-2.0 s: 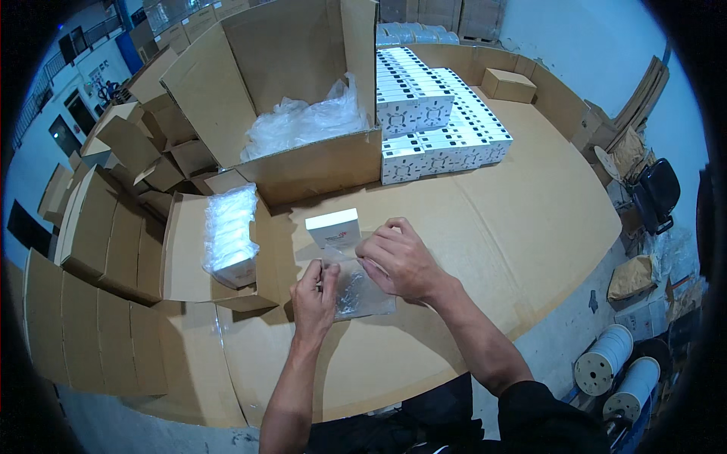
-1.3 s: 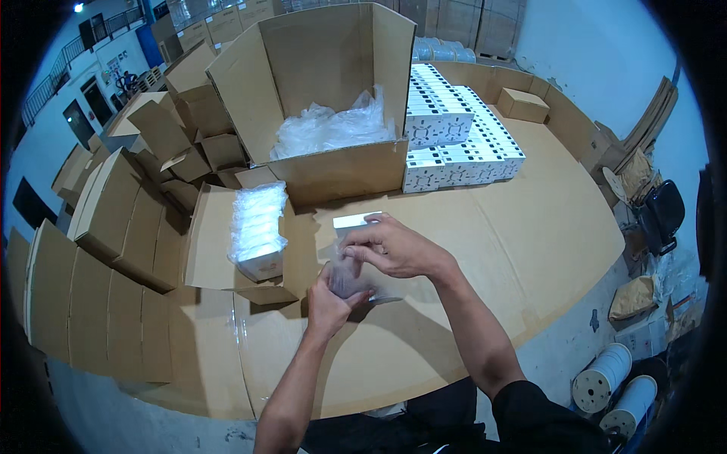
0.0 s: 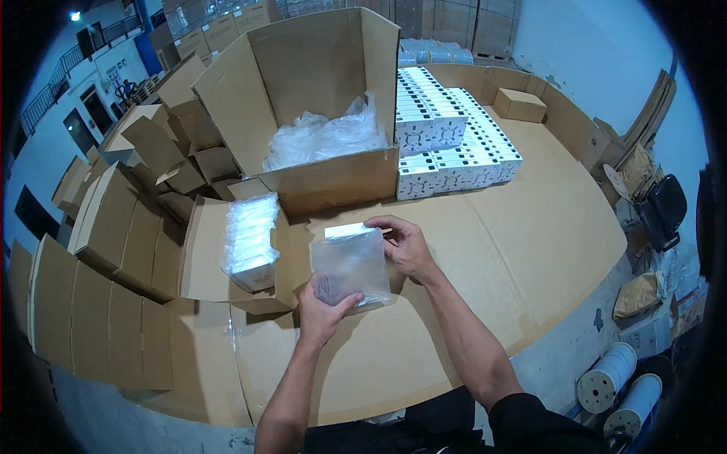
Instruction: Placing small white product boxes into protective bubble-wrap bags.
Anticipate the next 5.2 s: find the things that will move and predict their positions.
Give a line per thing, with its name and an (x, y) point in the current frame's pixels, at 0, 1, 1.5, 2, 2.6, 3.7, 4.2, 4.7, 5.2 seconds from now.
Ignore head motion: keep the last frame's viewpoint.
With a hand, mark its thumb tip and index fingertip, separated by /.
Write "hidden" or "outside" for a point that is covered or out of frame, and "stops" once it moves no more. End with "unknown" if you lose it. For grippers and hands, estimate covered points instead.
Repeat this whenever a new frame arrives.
small white product box: (351, 239) (366, 213) (363, 233) (357, 253) (344, 252) (350, 258) (352, 264) stops
left hand: (362, 295)/(342, 277) (358, 298)/(344, 279) (359, 299)/(345, 280) (359, 298)/(345, 278) (336, 258)/(339, 255) (320, 248)/(325, 240) (340, 261)/(340, 255) (330, 255)/(324, 261) (329, 255)/(322, 261)
right hand: (372, 242)/(364, 223) (395, 217)/(400, 215) (390, 226)/(396, 221) (377, 237)/(382, 231) (375, 228)/(370, 224) (375, 233)/(363, 226) (367, 255)/(361, 250) (370, 250)/(377, 246) (368, 265)/(359, 259)

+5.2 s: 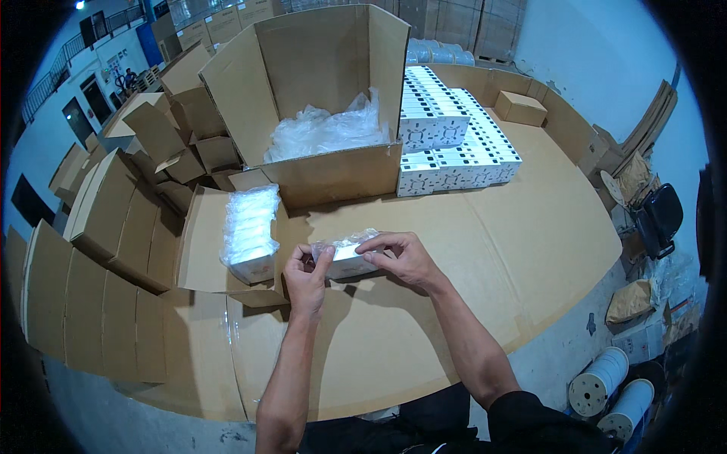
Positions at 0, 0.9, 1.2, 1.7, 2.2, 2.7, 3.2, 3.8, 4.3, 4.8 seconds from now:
small white product box: (351, 260) (355, 256) (351, 256) (353, 251) (275, 227) (250, 257) (245, 266) (251, 274) stops
clear bubble-wrap bag: (350, 257) (355, 256) (350, 256) (351, 251) (274, 226) (248, 258) (244, 267) (250, 273) stops
left hand: (329, 249)/(322, 254) (351, 261)/(343, 242) (349, 258)/(341, 245) (348, 282)/(319, 254) (346, 371)/(327, 341) (346, 371)/(330, 342) (346, 370)/(330, 342) (349, 358)/(335, 326) (362, 261)/(359, 237) (361, 266)/(359, 239)
right hand: (368, 259)/(359, 254) (365, 254)/(361, 242) (369, 251)/(364, 240) (371, 244)/(364, 234) (310, 233)/(305, 218) (274, 252)/(269, 235) (270, 264)/(258, 254) (286, 273)/(275, 252) (449, 158)/(450, 137) (457, 140)/(458, 119)

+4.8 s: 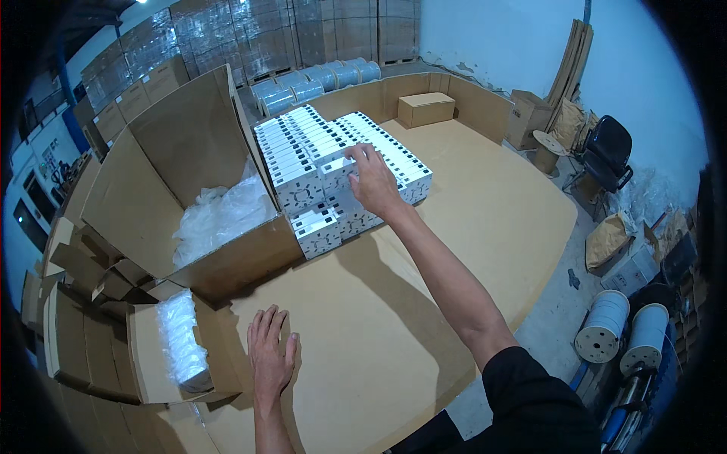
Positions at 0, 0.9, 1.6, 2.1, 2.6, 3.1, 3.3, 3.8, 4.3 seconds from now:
small white product box: (341, 175) (284, 300) (261, 301) (266, 303) stops
left hand: (294, 339)/(284, 315) (263, 332)/(258, 318) (257, 319)/(244, 303) (265, 327)/(245, 301) (268, 327)/(250, 306) (264, 326)/(243, 308) (246, 320)/(236, 308) (197, 195)/(199, 193) (210, 198)/(210, 196)
right hand: (354, 178)/(347, 155) (304, 299)/(296, 282) (292, 307)/(282, 294) (299, 304)/(301, 294) (301, 301)/(302, 290) (320, 303)/(307, 284) (319, 302)/(306, 283) (319, 307)/(310, 294) (322, 313)/(312, 297)

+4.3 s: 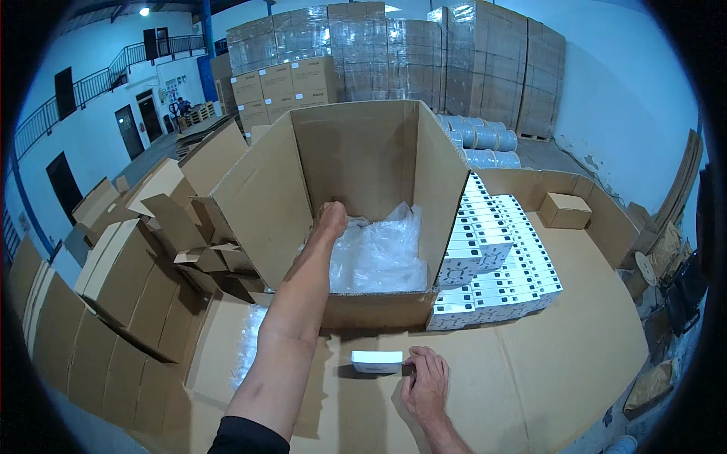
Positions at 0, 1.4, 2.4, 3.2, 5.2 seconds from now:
clear bubble-wrap bag: (344, 230) (383, 391) (374, 390) (375, 395) (379, 418)
left hand: (341, 216)/(340, 214) (366, 401)/(361, 402) (357, 396)/(352, 382) (356, 399)/(351, 385) (358, 407)/(349, 390)
right hand: (411, 379)/(411, 362) (377, 394)/(392, 392) (399, 382)/(401, 398) (386, 391)/(401, 378) (390, 398)/(395, 382)

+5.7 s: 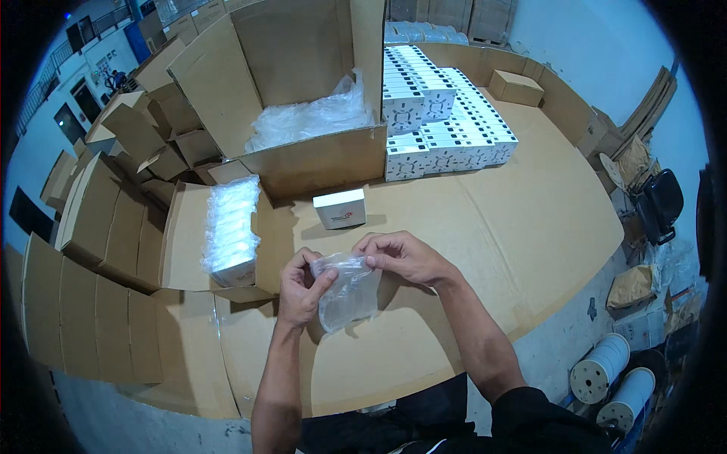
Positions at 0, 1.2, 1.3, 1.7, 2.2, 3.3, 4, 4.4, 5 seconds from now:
clear bubble-wrap bag: (346, 291) (337, 245) (337, 256) (335, 264) (340, 258) (348, 258) (344, 265) (345, 256) (338, 250)
left hand: (335, 270)/(324, 275) (314, 255)/(310, 240) (316, 255)/(317, 243) (300, 249)/(303, 245) (315, 251)/(305, 244) (353, 267)/(329, 249) (360, 276)/(331, 245) (357, 281)/(335, 250) (348, 275)/(328, 250)
right hand: (364, 265)/(370, 269) (362, 241)/(366, 236) (357, 252)/(361, 243) (363, 275)/(357, 251) (379, 217)/(374, 214) (386, 214)/(384, 200) (347, 266)/(336, 249) (348, 214)/(340, 206) (359, 214)/(351, 193)

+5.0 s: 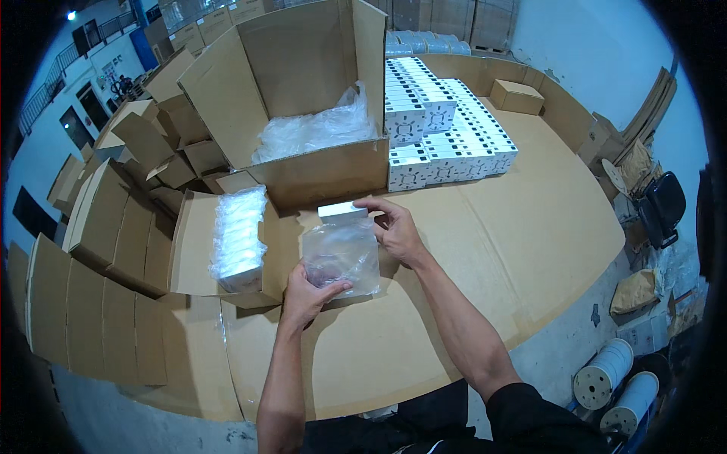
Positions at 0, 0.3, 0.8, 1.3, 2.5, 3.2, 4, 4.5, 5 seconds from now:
small white product box: (344, 219) (352, 197) (353, 211) (347, 234) (340, 233) (341, 243) (343, 250) stops
clear bubble-wrap bag: (342, 259) (344, 264) (340, 264) (343, 267) (342, 244) (340, 238) (342, 248) stops
left hand: (351, 283)/(332, 258) (352, 287)/(335, 263) (347, 284)/(330, 260) (348, 284)/(332, 258) (325, 235)/(328, 231) (306, 231)/(317, 222) (326, 242)/(328, 238) (319, 236)/(316, 242) (319, 235)/(316, 242)
right hand: (363, 224)/(355, 204) (371, 207)/(376, 193) (379, 206)/(384, 199) (370, 218)/(375, 212) (365, 216)/(355, 214) (372, 212)/(356, 206) (359, 236)/(355, 236) (361, 231)/(373, 235) (360, 247)/(351, 238)

